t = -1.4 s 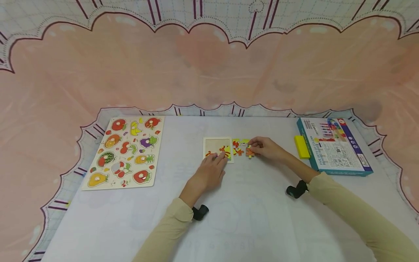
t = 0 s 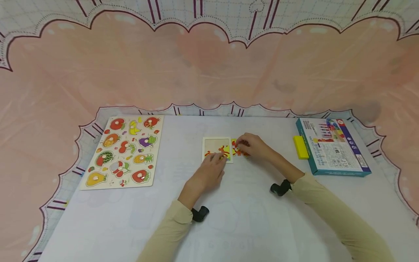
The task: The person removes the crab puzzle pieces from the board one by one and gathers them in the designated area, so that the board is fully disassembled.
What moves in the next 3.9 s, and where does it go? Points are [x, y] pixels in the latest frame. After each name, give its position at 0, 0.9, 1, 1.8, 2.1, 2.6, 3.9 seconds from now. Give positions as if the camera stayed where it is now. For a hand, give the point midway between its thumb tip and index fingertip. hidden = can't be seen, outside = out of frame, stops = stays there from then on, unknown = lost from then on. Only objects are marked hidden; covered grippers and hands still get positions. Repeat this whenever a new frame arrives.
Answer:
right hand: [232, 146] [219, 149] stops

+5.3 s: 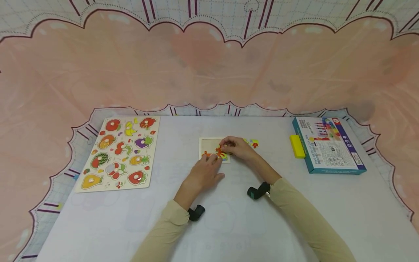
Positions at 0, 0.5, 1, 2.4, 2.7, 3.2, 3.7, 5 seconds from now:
red and yellow crab side puzzle piece: [221, 149] [221, 149] [223, 146] [254, 149] [254, 152] stops
right hand: [216, 147] [216, 146] [219, 143] [249, 147] [249, 150] [250, 153] [249, 152] [212, 148]

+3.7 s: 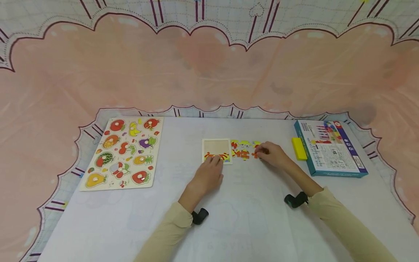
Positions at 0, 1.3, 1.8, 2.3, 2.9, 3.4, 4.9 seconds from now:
right hand: [251, 154] [215, 150] [207, 151] [206, 153] stops

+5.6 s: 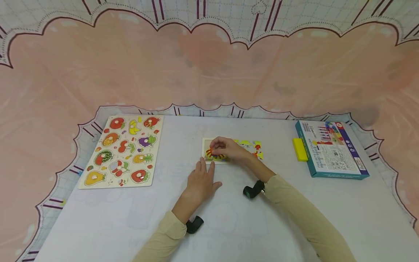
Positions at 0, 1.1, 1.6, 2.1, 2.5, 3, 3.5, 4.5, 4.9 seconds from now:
striped crab leg corner puzzle piece: [209, 153] [230, 154] [237, 163] stops
right hand: [207, 150] [225, 150] [232, 160] [232, 162] [223, 156] [209, 155] [212, 157] stops

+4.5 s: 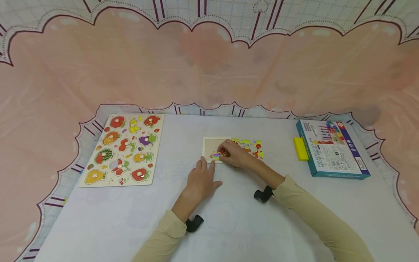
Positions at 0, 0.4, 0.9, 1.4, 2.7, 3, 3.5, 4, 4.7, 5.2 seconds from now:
rainbow-striped edge puzzle piece: [216, 155] [217, 155] [220, 152] [244, 154] [249, 163] stops
right hand: [214, 156] [214, 156] [218, 149] [240, 154] [246, 163] [246, 164] [246, 162] [229, 154] [218, 156] [218, 157]

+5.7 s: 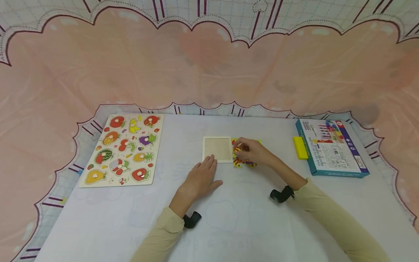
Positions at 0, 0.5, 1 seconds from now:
striped crab leg corner puzzle piece: [238, 150] [264, 161] [263, 162]
right hand: [231, 152] [256, 161] [255, 163]

